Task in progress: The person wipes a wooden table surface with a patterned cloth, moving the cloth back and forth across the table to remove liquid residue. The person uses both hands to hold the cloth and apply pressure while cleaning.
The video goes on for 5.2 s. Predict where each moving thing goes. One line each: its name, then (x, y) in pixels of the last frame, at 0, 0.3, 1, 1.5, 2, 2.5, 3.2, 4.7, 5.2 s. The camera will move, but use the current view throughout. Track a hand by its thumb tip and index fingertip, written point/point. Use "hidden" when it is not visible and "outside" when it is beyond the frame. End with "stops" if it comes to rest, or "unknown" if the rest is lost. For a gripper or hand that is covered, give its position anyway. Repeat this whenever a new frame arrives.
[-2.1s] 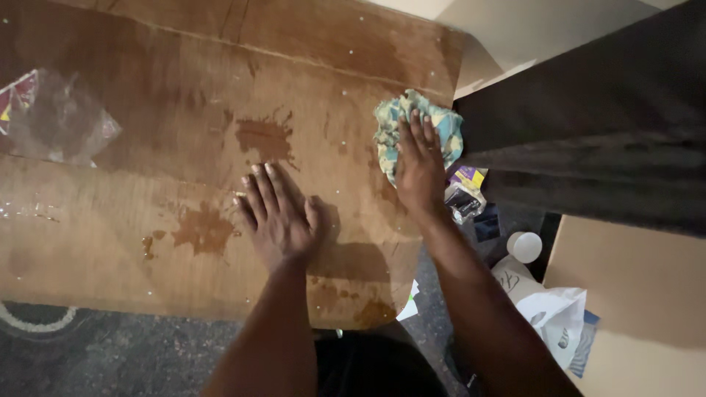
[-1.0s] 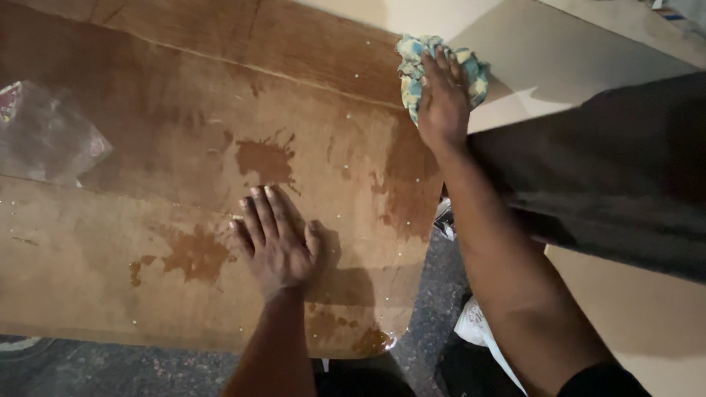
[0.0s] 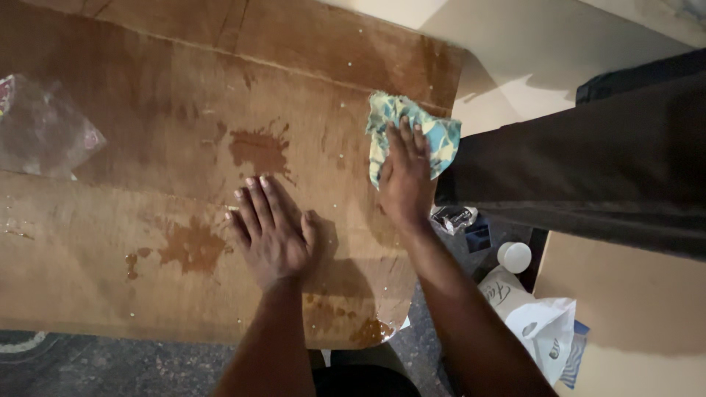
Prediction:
blue and yellow patterned cloth: (410, 135) (400, 176) (412, 151) (433, 81) (372, 50) (410, 61) (439, 90) (416, 186) (396, 178)
right hand: (391, 153)/(391, 123) (385, 193)/(381, 164) (400, 165)/(399, 135) (419, 92)/(423, 61) (355, 60)/(356, 23) (393, 69)/(388, 42) (430, 110)/(436, 79) (397, 205)/(402, 176) (381, 201)/(377, 170)

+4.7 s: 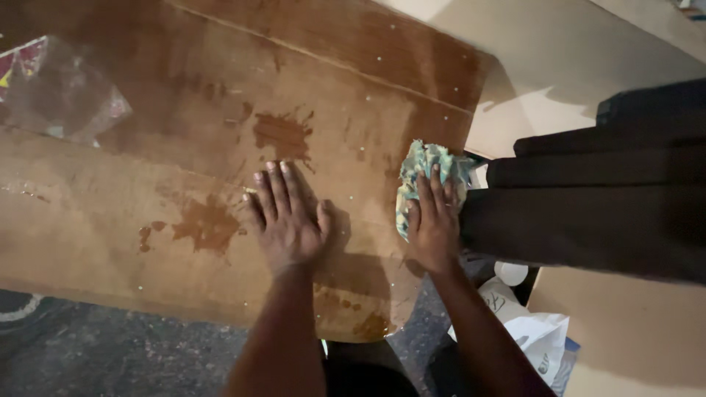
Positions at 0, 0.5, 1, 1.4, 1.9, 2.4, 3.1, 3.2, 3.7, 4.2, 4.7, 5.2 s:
blue and yellow patterned cloth: (432, 184) (413, 174) (379, 156) (372, 179) (378, 159) (385, 101) (389, 160) (376, 172) (347, 182) (347, 183) (349, 184) (332, 176)
left hand: (322, 202)/(281, 163) (322, 202)/(281, 163) (323, 202)/(282, 163) (323, 202)/(283, 163) (323, 202)/(282, 164) (322, 202)/(281, 165) (278, 229)/(225, 221) (278, 230)/(226, 221) (280, 229)/(227, 221) (309, 260)/(261, 251) (261, 288)/(213, 300) (266, 281)/(214, 295)
right hand: (411, 201)/(420, 173) (396, 196)/(395, 164) (363, 180)/(359, 146) (358, 205)/(354, 171) (366, 182)/(357, 149) (374, 128)/(361, 97) (393, 185)/(369, 166) (381, 190)/(355, 178) (359, 204)/(328, 194) (355, 203)/(327, 195) (354, 206)/(327, 197) (344, 199)/(314, 191)

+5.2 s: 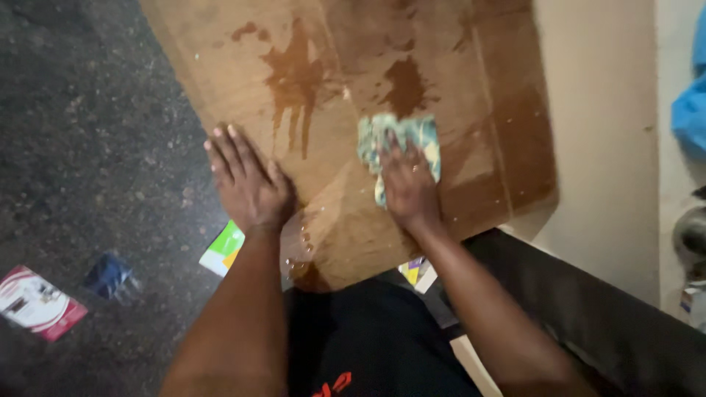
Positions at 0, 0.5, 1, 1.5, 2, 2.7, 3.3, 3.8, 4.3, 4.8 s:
blue and yellow patterned cloth: (399, 152) (386, 123) (372, 66) (376, 59) (446, 42) (459, 44) (371, 92) (486, 79) (416, 113) (434, 126)
right hand: (386, 174)/(378, 146) (374, 147)/(364, 114) (360, 87)/(348, 53) (369, 81)/(356, 49) (440, 60)/(432, 24) (441, 64)/(447, 31) (368, 120)/(355, 86) (468, 98)/(473, 65) (400, 142)/(399, 109) (426, 147)/(423, 120)

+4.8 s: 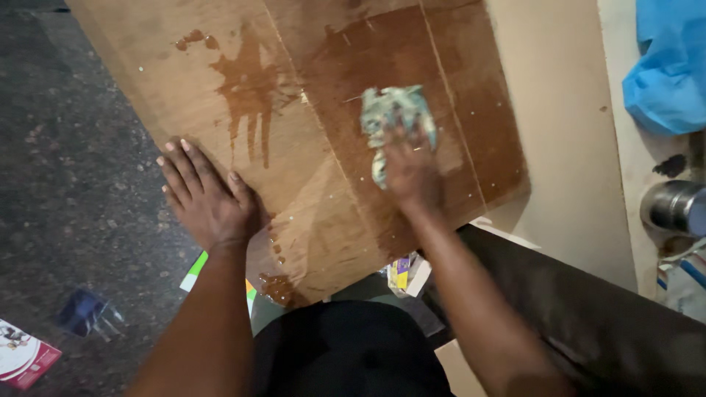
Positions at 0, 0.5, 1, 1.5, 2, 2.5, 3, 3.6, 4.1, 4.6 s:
blue and yellow patterned cloth: (397, 127) (459, 124) (390, 175) (474, 145) (381, 195) (379, 194) (364, 161) (307, 274) (275, 274) (291, 270)
left hand: (232, 172)/(182, 141) (235, 174)/(183, 141) (235, 172)/(184, 141) (233, 172)/(183, 140) (234, 171)/(183, 140) (235, 172)/(185, 138) (235, 171)/(184, 139) (228, 213)/(192, 177) (226, 272)/(195, 242) (232, 286)/(205, 255)
right hand: (392, 149)/(386, 122) (440, 144)/(450, 115) (388, 199)/(382, 169) (455, 164)/(466, 135) (369, 222)/(364, 193) (368, 217)/(361, 188) (350, 186)/(343, 153) (308, 294)/(289, 274) (273, 302)/(256, 283) (291, 288)/(272, 271)

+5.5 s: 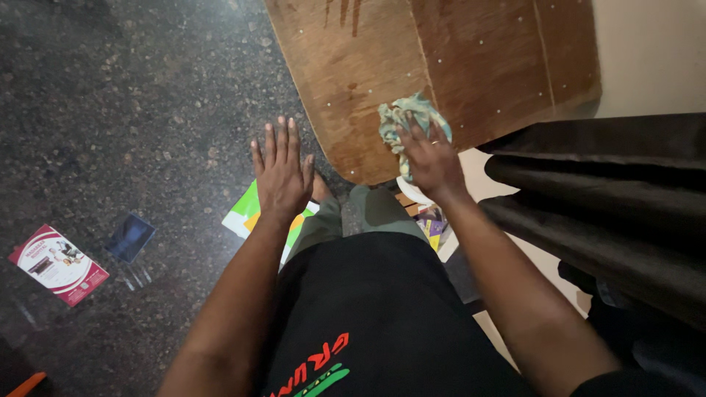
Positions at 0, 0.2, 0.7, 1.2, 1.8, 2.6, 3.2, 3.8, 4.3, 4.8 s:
blue and yellow patterned cloth: (414, 130) (436, 124) (463, 116) (373, 137) (340, 134) (415, 77) (425, 129) (365, 151) (376, 141) (421, 110)
left hand: (311, 156)/(290, 121) (313, 157)/(292, 122) (324, 158)/(302, 124) (320, 166)/(293, 136) (306, 157)/(275, 129) (304, 144)/(276, 114) (310, 150)/(284, 120) (304, 163)/(276, 135) (315, 162)/(291, 132) (323, 172)/(299, 140)
right hand: (406, 150)/(397, 126) (429, 141)/(421, 116) (452, 138)/(450, 107) (360, 165)/(348, 140) (331, 164)/(312, 138) (405, 97)/(395, 67) (418, 154)/(406, 130) (368, 178)/(341, 162) (376, 168)/(355, 148) (418, 134)/(404, 112)

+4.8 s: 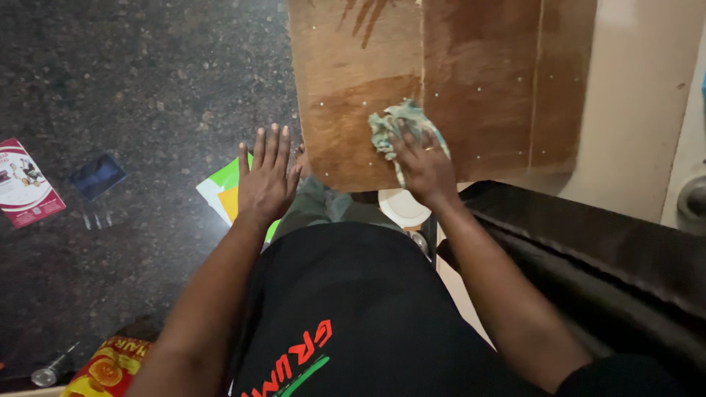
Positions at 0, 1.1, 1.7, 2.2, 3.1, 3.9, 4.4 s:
blue and yellow patterned cloth: (407, 136) (423, 138) (418, 160) (412, 106) (352, 134) (345, 114) (434, 81)
left hand: (299, 167)/(284, 130) (305, 160)/(289, 122) (321, 108)/(290, 77) (317, 109)/(291, 78) (325, 110)/(294, 79) (322, 110)/(293, 79) (321, 108)/(288, 76)
right hand: (399, 158)/(390, 133) (406, 153)/(406, 127) (405, 173)/(399, 148) (398, 120)/(394, 91) (333, 153)/(327, 131) (327, 134)/(317, 104) (420, 91)/(418, 62)

